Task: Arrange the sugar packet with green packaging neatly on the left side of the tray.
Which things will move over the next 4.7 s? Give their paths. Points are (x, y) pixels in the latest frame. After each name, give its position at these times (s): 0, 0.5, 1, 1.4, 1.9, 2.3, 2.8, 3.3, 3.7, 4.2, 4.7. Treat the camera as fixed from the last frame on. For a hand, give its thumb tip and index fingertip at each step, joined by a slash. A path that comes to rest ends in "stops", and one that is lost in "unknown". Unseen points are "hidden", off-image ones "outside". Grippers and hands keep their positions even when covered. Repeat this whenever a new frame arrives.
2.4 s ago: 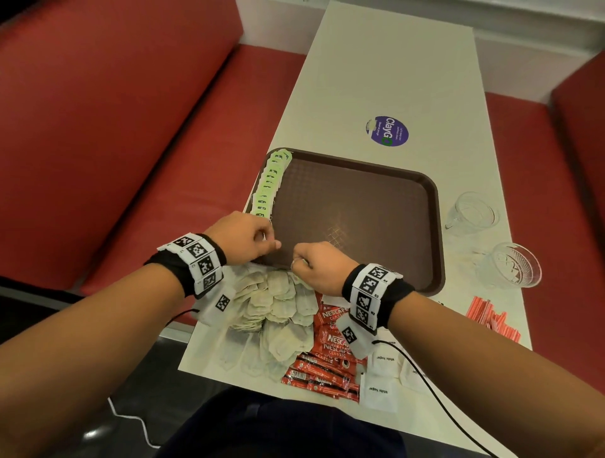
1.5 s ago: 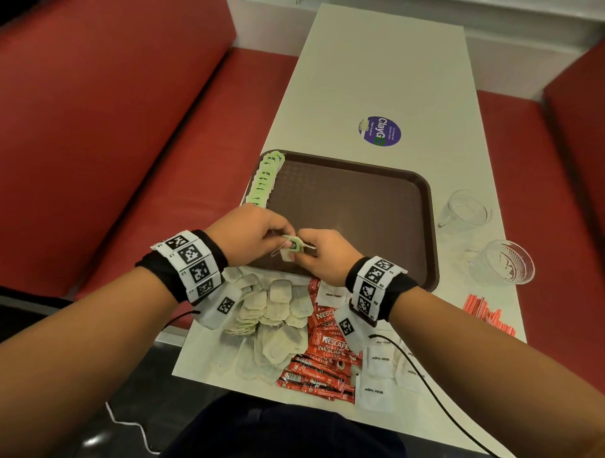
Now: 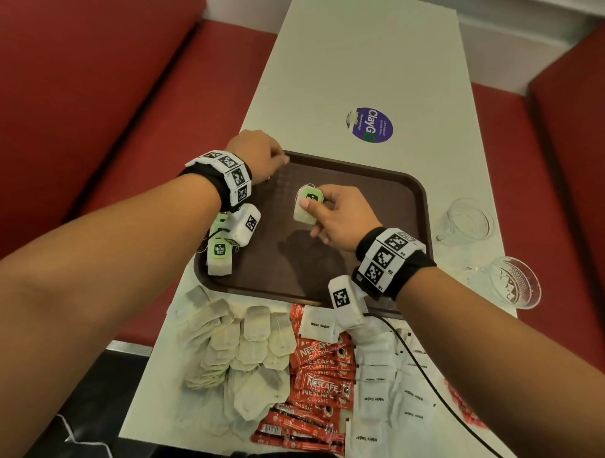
green-tagged tea bag: (307, 204) (298, 197) (262, 167) stops
green-tagged tea bag: hidden hidden hidden hidden hidden (252, 345) (276, 333) (271, 277) (277, 231) (261, 173) (261, 176)
green-tagged tea bag: (257, 323) (257, 323) (257, 323) (255, 324) (256, 320) (274, 306) (290, 302) (294, 283) (298, 244) (305, 226) (307, 216)
left hand: (288, 156)/(281, 162) (299, 192)/(296, 188) (258, 168)/(254, 153) (256, 154)/(256, 156) (265, 170)/(268, 170) (260, 328)/(254, 322) (263, 341)/(252, 335) (277, 257)/(275, 261) (274, 236)/(267, 234) (262, 174)/(252, 159) (261, 174)/(260, 168)
right hand: (303, 198)/(302, 203) (292, 204)/(294, 208) (260, 314)/(252, 312) (266, 330)/(253, 317) (258, 321)/(254, 319) (270, 308)/(275, 305) (291, 301)/(302, 305) (274, 284)/(276, 284) (277, 244)/(282, 240) (298, 229)/(303, 231) (294, 217)/(301, 221)

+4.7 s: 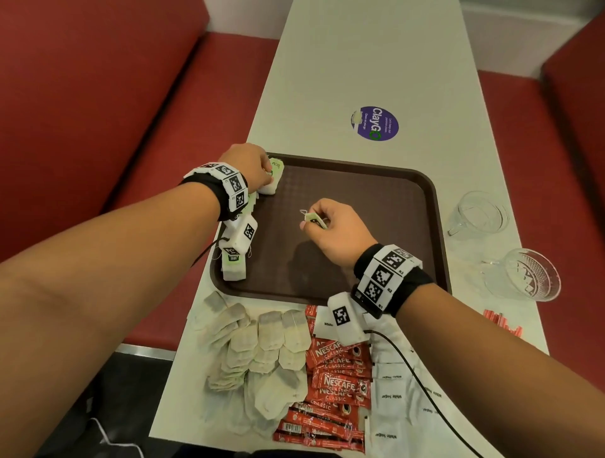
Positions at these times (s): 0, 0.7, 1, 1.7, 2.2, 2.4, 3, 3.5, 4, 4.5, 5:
green-tagged tea bag: (315, 219) (317, 200) (305, 202) (268, 182) (271, 192) (267, 188) (267, 188) (267, 188) (267, 188) hidden hidden
green-tagged tea bag: (296, 330) (296, 330) (296, 330) (296, 332) (296, 327) (292, 325) (294, 292) (319, 261) (308, 244) (309, 235) (307, 239)
green-tagged tea bag: hidden hidden hidden hidden hidden hidden (285, 307) (286, 277) (289, 238) (263, 190) (268, 192)
left hand: (269, 180)/(268, 174) (315, 197)/(307, 196) (307, 206)/(303, 197) (259, 175)/(261, 170) (271, 206)/(276, 190) (281, 201)/(283, 177) (286, 313)/(275, 301) (276, 273)/(280, 269) (281, 244)/(283, 240) (250, 191)/(251, 185) (262, 201)/(266, 184)
right hand: (302, 220)/(310, 224) (307, 201)/(304, 207) (299, 208)/(312, 231) (295, 360)/(285, 328) (291, 340)/(287, 330) (287, 338)/(292, 323) (284, 297)/(288, 295) (300, 256)/(309, 260) (292, 246)/(291, 240) (305, 239)/(310, 238) (293, 235)/(300, 241)

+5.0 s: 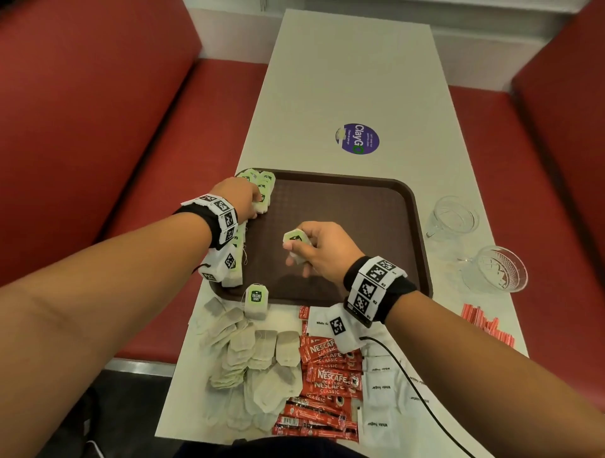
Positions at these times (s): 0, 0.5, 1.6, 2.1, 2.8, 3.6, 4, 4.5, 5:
green-tagged tea bag: (297, 244) (298, 226) (258, 207) (257, 208) (256, 211) (256, 211) (256, 211) hidden hidden
green-tagged tea bag: (256, 300) (256, 300) (258, 295) (293, 290) (290, 299) (294, 285) (290, 260) (288, 247) (285, 238)
green-tagged tea bag: hidden hidden hidden hidden (247, 337) (272, 290) (258, 230) (256, 212) (258, 219)
left hand: (256, 213)/(259, 197) (298, 214)/(292, 216) (255, 197)/(251, 187) (275, 209)/(271, 208) (247, 352)/(251, 334) (276, 305)/(266, 294) (253, 226)/(251, 222) (251, 204)/(248, 202) (269, 213)/(251, 210)
right hand: (285, 241)/(291, 247) (294, 218)/(296, 222) (264, 287)/(266, 286) (284, 274)/(290, 278) (282, 304)/(278, 305) (276, 294)/(282, 300) (285, 266)/(287, 249) (283, 244)/(285, 254) (282, 242)/(285, 242)

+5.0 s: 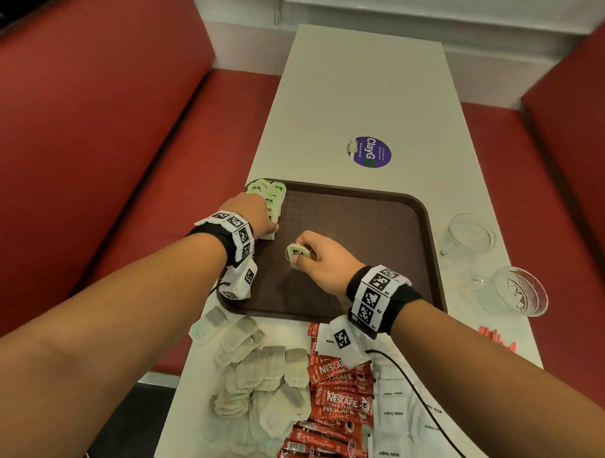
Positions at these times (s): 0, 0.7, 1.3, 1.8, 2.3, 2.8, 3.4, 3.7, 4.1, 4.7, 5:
green-tagged tea bag: (297, 252) (266, 242) (266, 235) (264, 235) (264, 235) (264, 235) (264, 235) (264, 235) hidden hidden hidden
green-tagged tea bag: (296, 366) (296, 366) (296, 366) (295, 375) (291, 355) (291, 325) (284, 290) (287, 282) (306, 264) (299, 267) (292, 268)
green-tagged tea bag: (208, 325) (208, 325) (208, 325) (210, 330) (211, 335) (217, 327) (261, 309) (271, 285) (268, 253) (265, 241) hidden
left hand: (279, 224)/(261, 221) (267, 236)/(264, 232) (268, 238)/(267, 227) (246, 308)/(249, 301) (211, 347)/(220, 323) (196, 320)/(219, 318) (258, 285)/(271, 290) (281, 297)/(281, 284) (266, 244)/(267, 240) (275, 236)/(265, 221) (280, 245)/(274, 238)
right hand: (294, 255)/(296, 255) (283, 291)/(291, 278) (298, 391)/(291, 364) (298, 400)/(301, 367) (291, 362)/(299, 354) (291, 331)/(303, 332) (260, 321)/(278, 293) (275, 288)/(284, 296) (297, 270)/(297, 262) (296, 267)/(296, 265) (287, 269)/(291, 267)

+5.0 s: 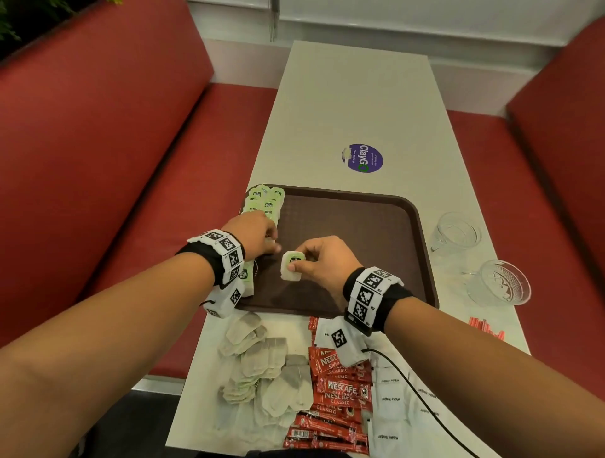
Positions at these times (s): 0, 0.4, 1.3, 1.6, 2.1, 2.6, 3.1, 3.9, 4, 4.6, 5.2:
green-tagged tea bag: (292, 265) (287, 262) (270, 252) (266, 246) (266, 246) (266, 246) (266, 246) hidden hidden hidden hidden
green-tagged tea bag: hidden (275, 354) (275, 354) (274, 354) (267, 345) (285, 313) (293, 295) (301, 275) (300, 273) (298, 276) (273, 271)
green-tagged tea bag: hidden hidden hidden hidden (239, 330) (260, 314) (275, 301) (266, 253) (266, 253) hidden hidden
left hand: (281, 245)/(275, 239) (283, 253)/(282, 254) (276, 260)/(276, 251) (269, 266)/(270, 263) (239, 353)/(241, 331) (255, 309)/(264, 308) (278, 293)/(276, 293) (267, 240)/(268, 235) (269, 238)/(265, 230) (294, 240)/(282, 247) (277, 261)/(278, 259)
right hand: (288, 266)/(291, 264) (282, 269)/(291, 262) (269, 374)/(266, 340) (267, 370)/(258, 340) (266, 354)/(263, 355) (293, 314)/(290, 306) (278, 306)/(288, 301) (297, 279)/(297, 279) (295, 277)/(296, 277) (295, 271)/(302, 279) (282, 311)/(288, 294)

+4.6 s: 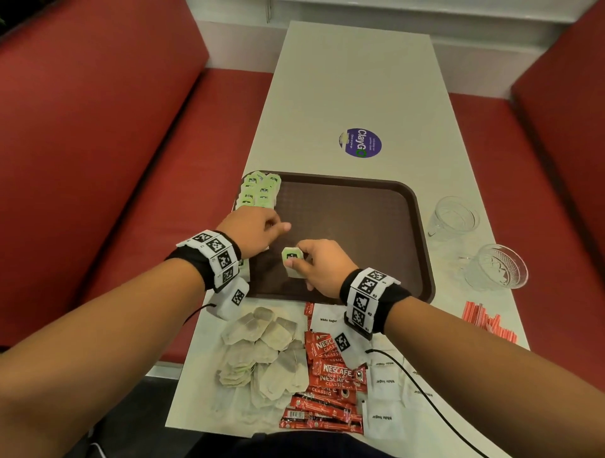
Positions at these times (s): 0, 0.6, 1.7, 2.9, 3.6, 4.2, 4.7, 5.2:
green-tagged tea bag: (293, 262) (268, 257) hidden hidden hidden hidden hidden hidden
green-tagged tea bag: (280, 332) (280, 332) (282, 331) (282, 292) (295, 273) (275, 269) (269, 248) (259, 261)
green-tagged tea bag: hidden hidden hidden (265, 295) (260, 247) (257, 252) (255, 258) hidden
left hand: (289, 226)/(277, 233) (272, 247)/(273, 245) (273, 255)/(269, 252) (269, 286)/(271, 285) (259, 242)/(257, 230) (261, 262)/(259, 247) (262, 247)/(263, 247) (253, 250)/(256, 247)
right hand: (289, 257)/(297, 265) (277, 296)/(283, 280) (281, 324)/(285, 319) (266, 305)/(265, 303) (289, 280)/(287, 275) (269, 276)/(268, 256) (266, 254)/(271, 257) (267, 273)/(269, 260)

